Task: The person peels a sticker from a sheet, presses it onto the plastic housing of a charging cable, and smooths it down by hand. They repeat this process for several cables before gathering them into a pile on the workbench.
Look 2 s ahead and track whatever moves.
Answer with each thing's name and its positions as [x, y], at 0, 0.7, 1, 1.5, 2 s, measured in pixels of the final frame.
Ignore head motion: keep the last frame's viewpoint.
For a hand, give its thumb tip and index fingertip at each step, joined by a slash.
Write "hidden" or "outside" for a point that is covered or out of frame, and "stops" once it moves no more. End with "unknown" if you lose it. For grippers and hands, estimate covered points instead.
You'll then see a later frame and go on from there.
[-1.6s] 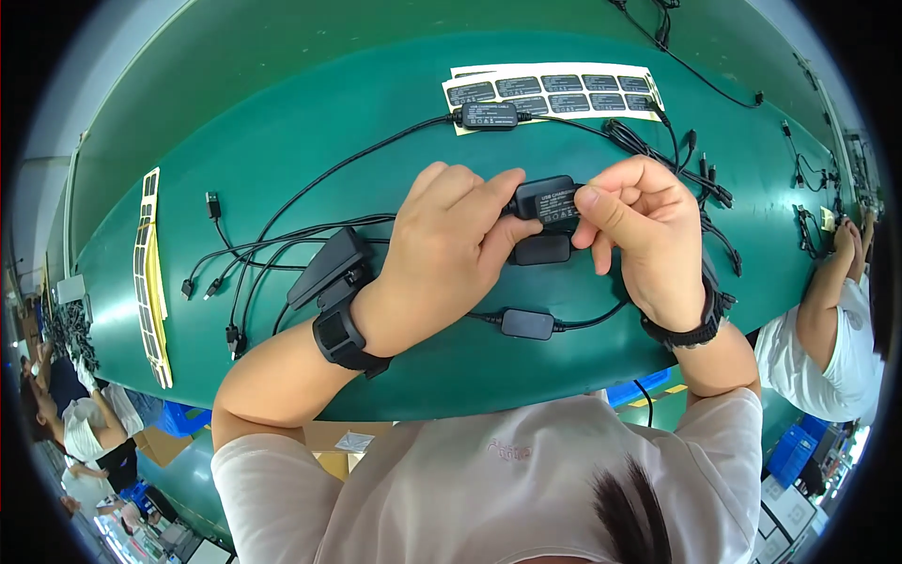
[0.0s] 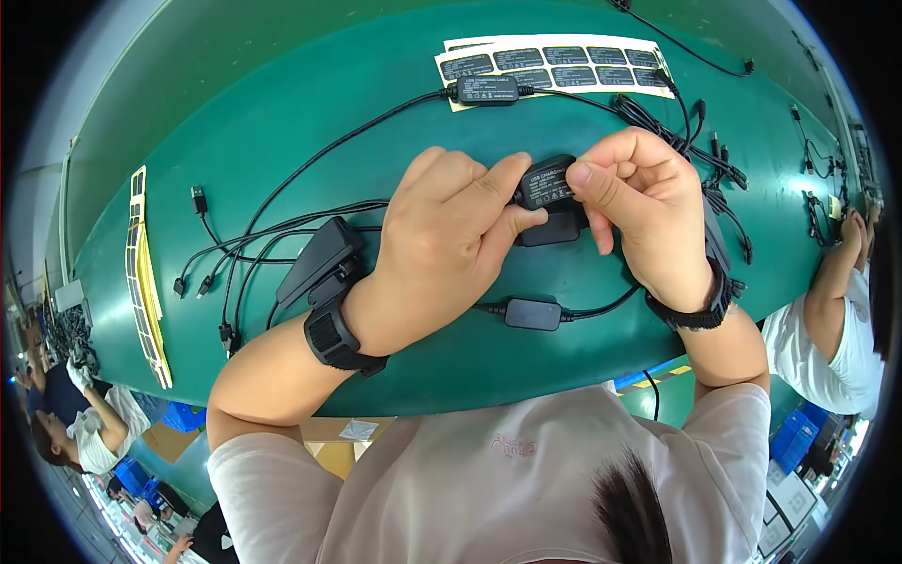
black charging cable with plastic housing: [545, 180] [544, 182] [538, 180] [520, 116] [515, 110]
black printed label sticker: [550, 185] [540, 185] [539, 180] [521, 114] [515, 110]
black charging cable with plastic housing: [548, 230] [548, 230] [548, 230] [548, 230] [585, 271]
right hand: [575, 169]/[583, 176] [569, 170]/[586, 167] [614, 126]/[637, 106] [575, 130]/[567, 99] [558, 115]/[563, 110]

